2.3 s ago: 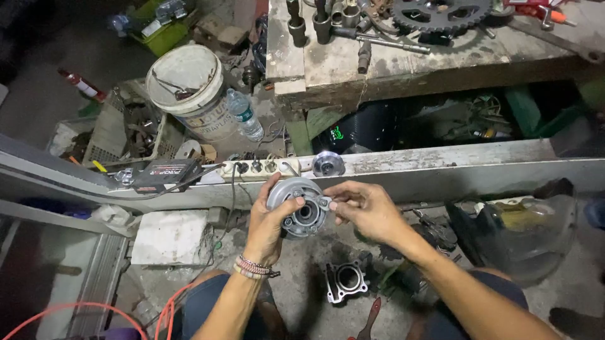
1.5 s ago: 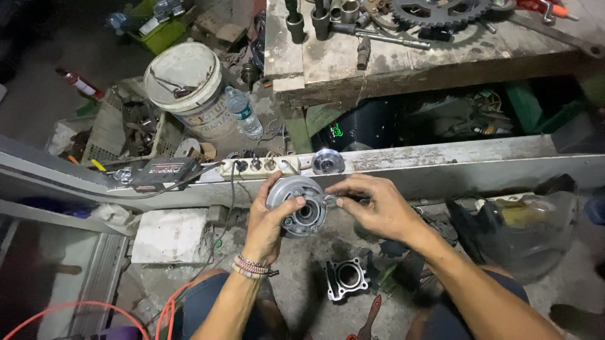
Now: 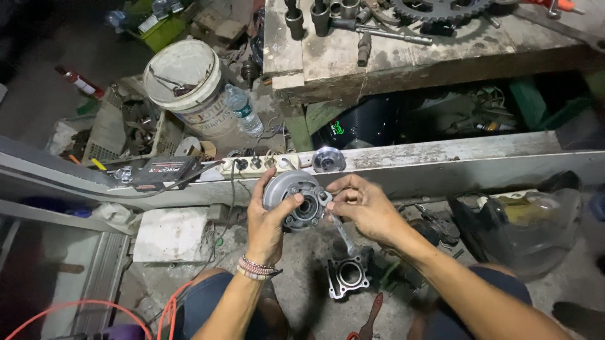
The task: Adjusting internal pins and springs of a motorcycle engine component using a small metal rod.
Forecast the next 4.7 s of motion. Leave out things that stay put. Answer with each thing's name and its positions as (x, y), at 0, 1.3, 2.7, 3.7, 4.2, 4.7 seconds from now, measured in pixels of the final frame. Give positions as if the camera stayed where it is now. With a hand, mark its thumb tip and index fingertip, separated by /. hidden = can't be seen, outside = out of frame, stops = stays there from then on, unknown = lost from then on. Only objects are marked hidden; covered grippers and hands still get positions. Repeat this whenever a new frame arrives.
silver open-end wrench: (340, 227) (335, 229) (354, 204) (335, 233) (351, 199) (353, 199)
left hand: (305, 197)/(274, 168) (303, 197)/(272, 167) (305, 202)/(285, 177) (303, 198)/(276, 169) (295, 194)/(269, 168) (303, 201)/(281, 174)

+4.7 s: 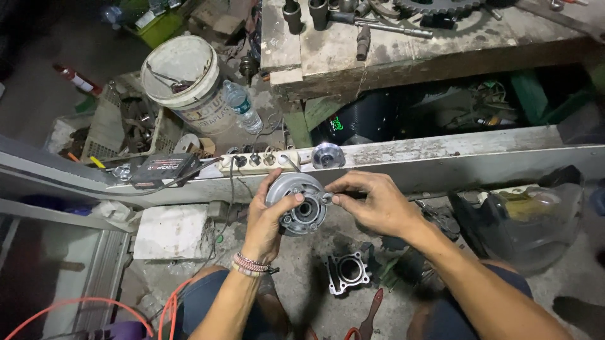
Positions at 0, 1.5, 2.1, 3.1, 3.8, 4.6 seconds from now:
round silver metal hub with bolts: (297, 203) (295, 200) (296, 201) (293, 198) (297, 200) (288, 194)
silver open-end wrench: (352, 195) (352, 195) (352, 197) (354, 195) (350, 206) (345, 210)
left hand: (302, 198)/(279, 170) (300, 194)/(277, 168) (300, 197)/(275, 165) (295, 192)/(275, 170) (304, 196)/(281, 168) (291, 187)/(265, 164)

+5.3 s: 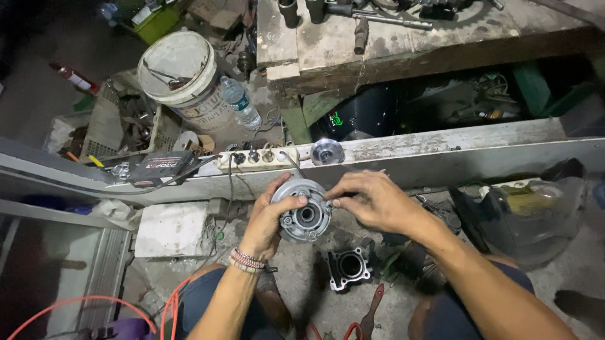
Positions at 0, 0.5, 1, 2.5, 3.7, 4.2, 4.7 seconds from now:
round silver metal hub with bolts: (302, 210) (304, 211) (292, 196) (293, 196) (308, 217) (295, 198) (289, 195)
silver open-end wrench: (352, 194) (357, 198) (343, 217) (337, 228) (356, 197) (349, 219) (353, 198)
left hand: (305, 200)/(290, 174) (310, 202)/(296, 176) (294, 189)/(275, 167) (297, 187)/(275, 166) (313, 206)/(296, 177) (302, 192)/(276, 166) (289, 184)/(271, 167)
right hand: (334, 198)/(328, 200) (338, 206)/(335, 205) (333, 198)/(333, 180) (324, 206)/(325, 182) (343, 211)/(330, 215) (330, 203)/(328, 189) (331, 199)/(327, 187)

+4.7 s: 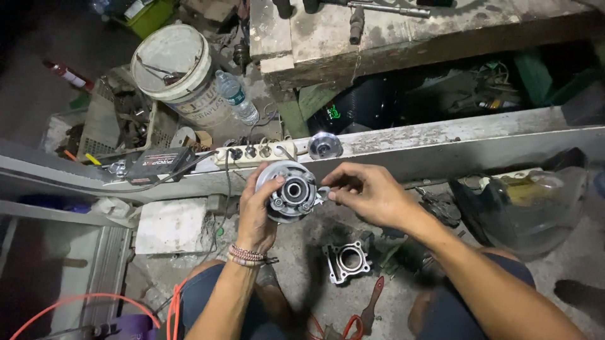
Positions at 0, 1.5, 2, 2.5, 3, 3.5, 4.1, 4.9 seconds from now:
round silver metal hub with bolts: (286, 191) (319, 228) (318, 225) (316, 218) (311, 210) (308, 207) (312, 202) (307, 190)
silver open-end wrench: (351, 193) (351, 191) (353, 193) (354, 191) (353, 186) (350, 191) (362, 175) (358, 177)
left hand: (285, 180)/(268, 163) (316, 203)/(311, 184) (315, 201)/(309, 183) (310, 198)/(301, 177) (309, 182)/(307, 195) (309, 183)/(304, 196) (304, 182)/(306, 184) (292, 181)/(299, 172)
right hand: (328, 194)/(324, 182) (338, 206)/(328, 207) (337, 201)/(329, 201) (335, 200)/(329, 195) (321, 195)/(328, 185) (323, 197)/(323, 188) (335, 180)/(337, 183) (338, 172)/(336, 176)

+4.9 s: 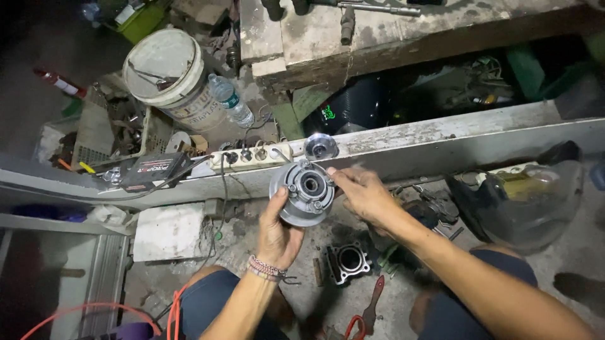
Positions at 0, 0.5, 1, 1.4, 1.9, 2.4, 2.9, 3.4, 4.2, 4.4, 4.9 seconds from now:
round silver metal hub with bolts: (302, 193) (298, 196) (297, 198) (301, 186) (294, 194) (291, 193) (290, 194) (297, 199) (287, 191) (289, 190) (291, 194)
silver open-end wrench: (354, 178) (348, 169) (343, 181) (345, 179) (367, 162) (344, 175) (353, 171) (349, 181) (330, 214) (323, 219) (356, 177)
left hand: (287, 184)/(294, 175) (276, 183)/(287, 176) (267, 182)/(281, 175) (288, 184)/(287, 168) (289, 182)/(282, 179) (284, 180)/(277, 179) (287, 184)/(276, 175) (293, 190)/(280, 176) (299, 193)/(258, 166) (300, 193)/(257, 165) (291, 189)/(268, 172)
right hand: (333, 174)/(332, 178) (324, 164)/(324, 179) (322, 182)/(319, 175) (329, 179)/(322, 170) (366, 176)/(352, 153) (324, 181)/(329, 188) (339, 176)/(333, 147) (328, 189)/(324, 172) (319, 191)/(321, 174) (317, 191)/(321, 175) (334, 178)/(337, 160)

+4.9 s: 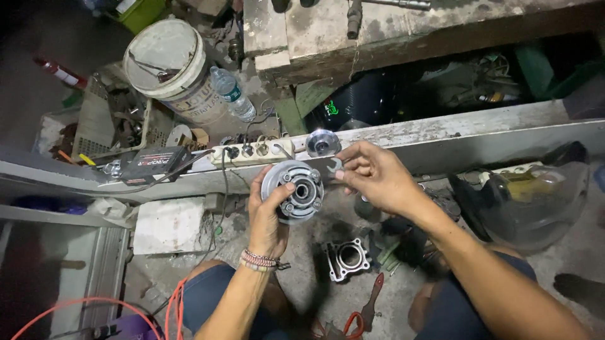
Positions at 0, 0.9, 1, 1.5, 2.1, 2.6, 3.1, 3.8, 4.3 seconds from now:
silver open-end wrench: (359, 175) (354, 180) (354, 178) (335, 214) (359, 169) (353, 181) (345, 195) (349, 199) (355, 175)
left hand: (293, 186)/(270, 168) (298, 190)/(281, 171) (299, 191)/(282, 170) (299, 188)/(263, 164) (297, 186)/(273, 166) (298, 191)/(279, 168) (298, 188)/(274, 165) (296, 187)/(275, 168) (297, 190)/(281, 170)
right hand: (337, 176)/(340, 157) (332, 189)/(327, 172) (333, 189)/(327, 173) (322, 203)/(322, 167) (339, 173)/(337, 150) (331, 185)/(321, 170) (330, 189)/(328, 165) (333, 180)/(338, 162) (334, 186)/(328, 161)

